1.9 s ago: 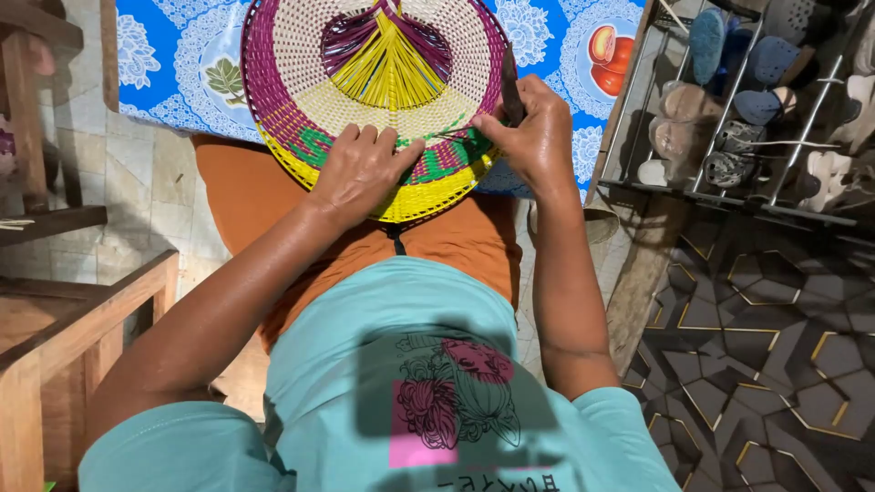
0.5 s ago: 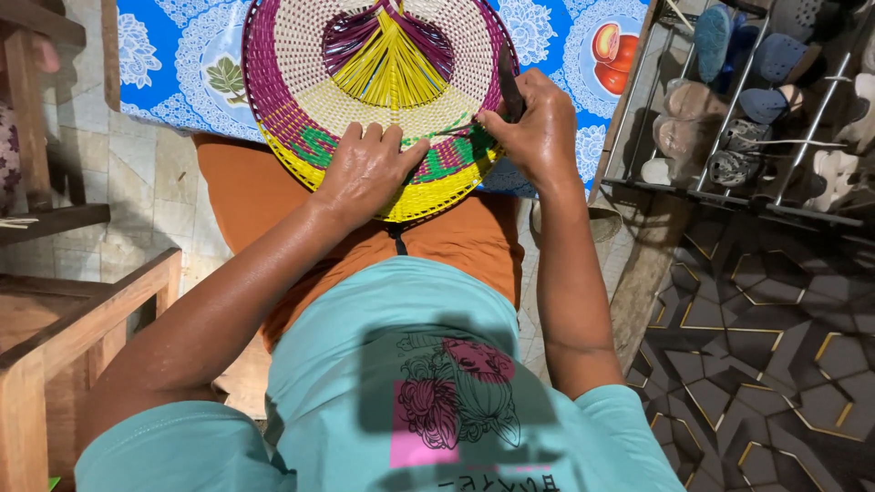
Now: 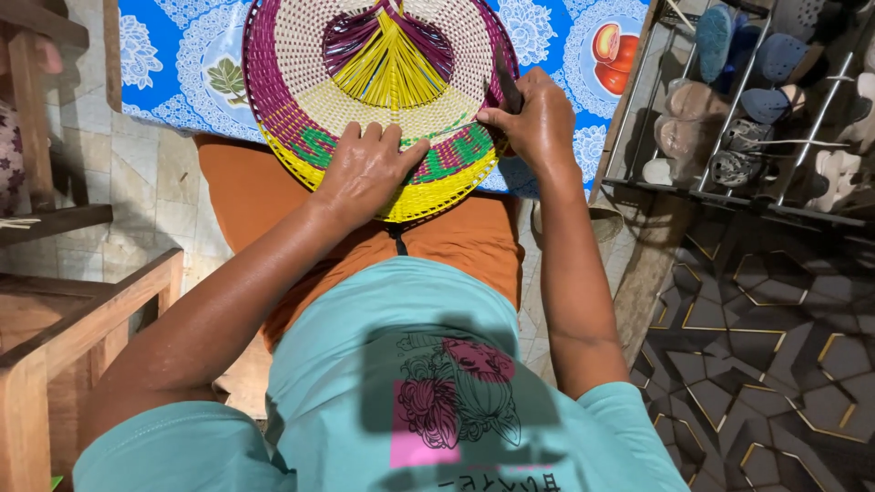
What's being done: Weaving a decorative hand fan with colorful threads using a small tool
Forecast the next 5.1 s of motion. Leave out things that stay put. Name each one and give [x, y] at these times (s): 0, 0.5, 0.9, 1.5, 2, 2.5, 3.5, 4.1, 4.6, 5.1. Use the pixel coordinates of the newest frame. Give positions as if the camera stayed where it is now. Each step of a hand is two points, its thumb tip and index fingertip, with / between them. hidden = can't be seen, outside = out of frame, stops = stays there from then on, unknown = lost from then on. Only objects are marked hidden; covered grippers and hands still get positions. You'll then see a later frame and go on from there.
small dark-bladed knife: [509, 90] [456, 118] [457, 119] [453, 113] [455, 110] [465, 138] [457, 158] stops
thin green weaving strand: [458, 124] [424, 142] [381, 155] [396, 150] [388, 152] [386, 159] [415, 162] [419, 168] hidden hidden
left hand: [400, 155]/[419, 142] [412, 157]/[384, 150] [327, 162]/[326, 174] [370, 162]/[362, 170] [358, 162]/[351, 172] [357, 173]/[353, 163] [395, 184]/[390, 186] [398, 185]/[394, 189] [408, 191]/[406, 195] [464, 266]/[463, 268]
right hand: [476, 115]/[522, 104] [442, 139]/[455, 116] [444, 135]/[456, 117] [433, 133]/[463, 117] [439, 127]/[463, 114] [465, 134]/[460, 139] [476, 163]/[454, 159] [477, 158]/[448, 148] [474, 167]/[451, 154] [469, 170]/[451, 157]

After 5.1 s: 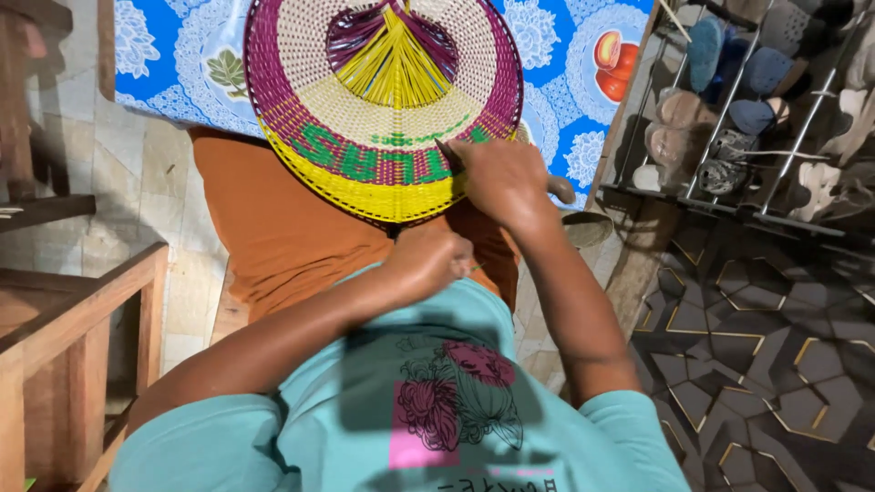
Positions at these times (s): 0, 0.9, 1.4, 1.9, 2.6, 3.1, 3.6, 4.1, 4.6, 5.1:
small dark-bladed knife: [455, 159] [514, 109] [516, 95] [508, 97] [512, 95] [503, 100] [498, 105] [502, 102] [462, 111] [463, 114]
thin green weaving strand: hidden [461, 133] [466, 126] [458, 130] [455, 131] [453, 134] [451, 134] [455, 130] [432, 140] [383, 155]
left hand: [465, 267]/[463, 268] [394, 158]/[423, 137] [402, 153]/[419, 146] [394, 156]/[422, 142] [398, 153]/[412, 146] [403, 151]/[407, 149] [403, 149]/[411, 148] [399, 150]/[407, 146] [418, 158]/[396, 153] [318, 165]/[312, 167]
right hand: [473, 171]/[455, 158] [492, 119]/[507, 129] [487, 110]/[518, 123] [479, 120]/[506, 126] [477, 117]/[489, 116] [478, 127]/[495, 131] [472, 127]/[486, 130] [479, 124]/[496, 130] [451, 132]/[469, 127] [452, 135]/[468, 129]

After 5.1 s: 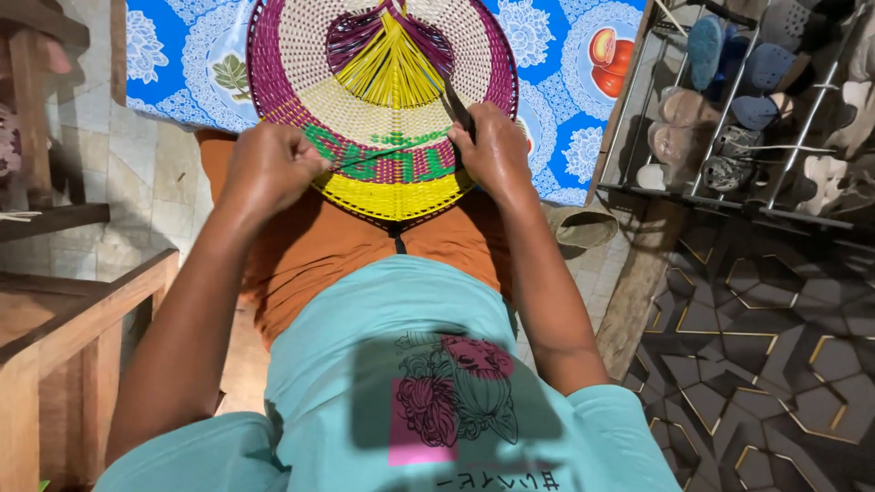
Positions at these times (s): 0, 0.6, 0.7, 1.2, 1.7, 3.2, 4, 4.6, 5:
small dark-bladed knife: [461, 113] [473, 123] [478, 121] [474, 120] [487, 116] [454, 115] stops
thin green weaving strand: [383, 154] [425, 142] [431, 137] [434, 139] [438, 140] [416, 143] [406, 149] [406, 150] [396, 150]
left hand: [319, 166]/[314, 167] [395, 145]/[391, 143] [414, 136]/[398, 143] [419, 145]/[407, 152] [411, 167]/[402, 148] [411, 168]/[395, 135] [372, 158]/[358, 160] [384, 156]/[380, 161] [360, 155]/[358, 159]
right hand: [450, 135]/[466, 128] [441, 147]/[456, 124] [451, 129]/[463, 143] [445, 130]/[479, 141] [464, 133]/[487, 143] [432, 148]/[457, 146] [437, 153]/[450, 136] [421, 146]/[456, 132] [430, 139]/[452, 131]

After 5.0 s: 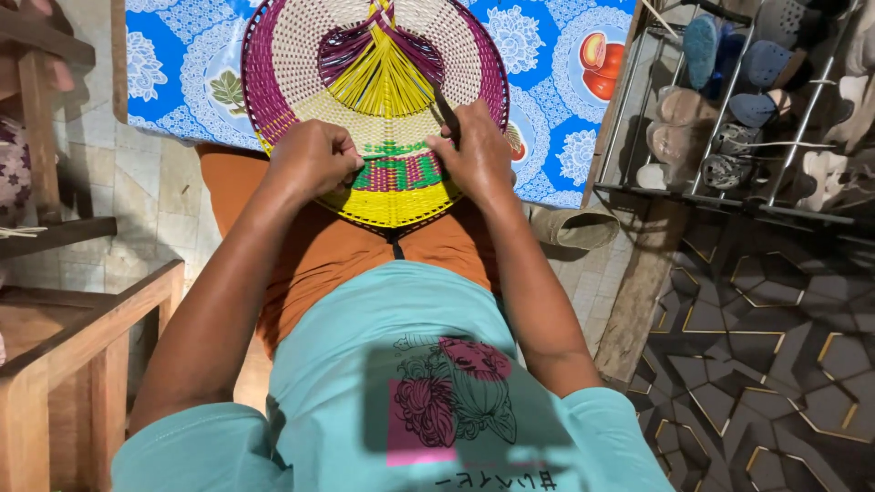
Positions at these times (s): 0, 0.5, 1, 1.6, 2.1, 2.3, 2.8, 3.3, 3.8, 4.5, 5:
small dark-bladed knife: [448, 118] [471, 110] [497, 103] [485, 116] [446, 161] [435, 166] [431, 167] [425, 168] [444, 202] [496, 115] [476, 113]
thin green weaving strand: [391, 156] [388, 154] [384, 155] [384, 156] [386, 155] [386, 154] [399, 162] hidden hidden [434, 137] [439, 137]
left hand: [355, 162]/[353, 165] [352, 151]/[350, 158] [347, 150]/[350, 159] [346, 149]/[349, 159] [349, 152]/[350, 161] [348, 152]/[349, 166] [375, 173]/[375, 183] [408, 195]/[405, 203] [417, 232]/[412, 236] [398, 157]/[391, 137] [395, 146]/[411, 144]
right hand: [424, 145]/[446, 136] [455, 128]/[461, 120] [490, 112]/[488, 120] [491, 128]/[476, 129] [458, 172]/[437, 149] [453, 174]/[427, 156] [450, 173]/[431, 168] [441, 174]/[439, 182] [422, 218]/[431, 205] [464, 132]/[485, 137] [465, 127]/[476, 137]

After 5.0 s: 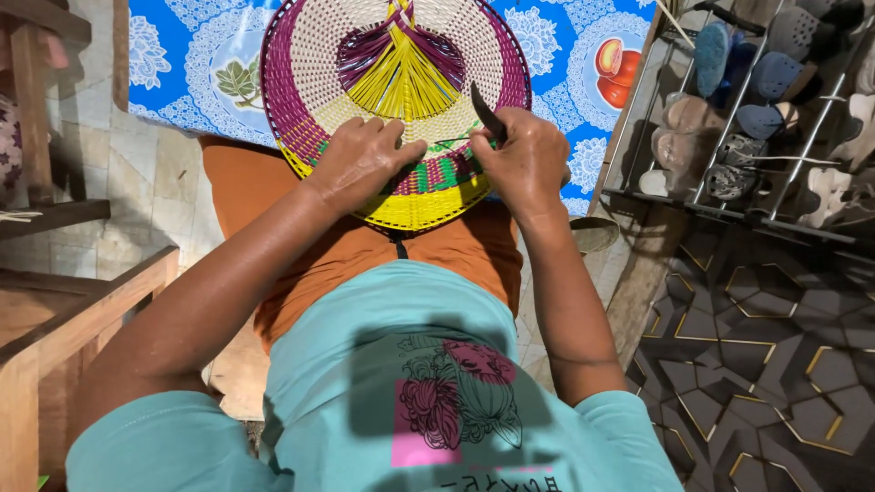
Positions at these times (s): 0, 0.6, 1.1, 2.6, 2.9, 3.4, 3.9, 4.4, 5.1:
small dark-bladed knife: [489, 119] [504, 112] [499, 114] [454, 115] [460, 119] [460, 118] [477, 130] [451, 164] [440, 166]
thin green weaving strand: [450, 141] [452, 141] [448, 144] [398, 157] [425, 154] [412, 156] stops
left hand: [404, 148]/[421, 146] [400, 150]/[418, 147] [405, 151]/[414, 150] [362, 174]/[362, 175] [400, 150]/[398, 161] [380, 152]/[377, 162] [381, 149]/[376, 161] [381, 152]/[375, 162] [384, 160]/[382, 166]
right hand: [477, 133]/[488, 143] [478, 133]/[498, 141] [471, 139]/[492, 147] [431, 145]/[458, 146] [449, 142]/[459, 143] [450, 138]/[460, 138] [488, 145]/[476, 147] [464, 174]/[445, 153] [464, 176]/[442, 174]

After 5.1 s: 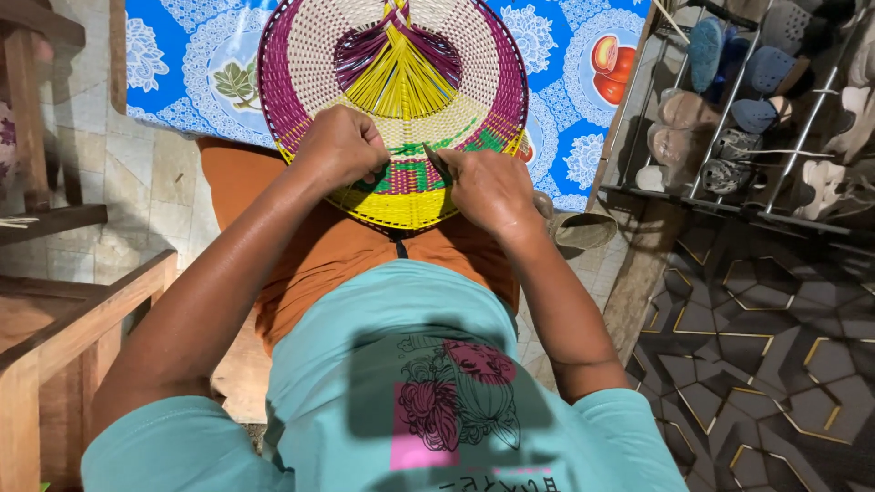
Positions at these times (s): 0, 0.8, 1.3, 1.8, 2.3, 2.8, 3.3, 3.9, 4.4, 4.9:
small dark-bladed knife: [439, 164] [441, 171] [478, 215] [597, 179] [591, 172] [585, 170] [577, 160] [522, 90] [498, 92] [489, 94]
thin green weaving strand: [407, 160] hidden hidden [528, 169] [525, 162] [520, 162] [514, 155] [465, 104] [452, 107] [451, 109]
left hand: [383, 159]/[381, 165] [415, 210]/[414, 212] [447, 228]/[434, 230] [388, 168]/[410, 153] [383, 166]/[411, 142] [385, 163]/[404, 134] [384, 162]/[403, 123] stops
right hand: [463, 174]/[441, 172] [460, 182]/[446, 169] [454, 224]/[470, 232] [559, 173]/[567, 187] [557, 166]/[565, 178] [551, 165]/[560, 177] [543, 157]/[552, 169] [499, 96]/[513, 109] [478, 101]/[493, 115] [477, 105]/[492, 117]

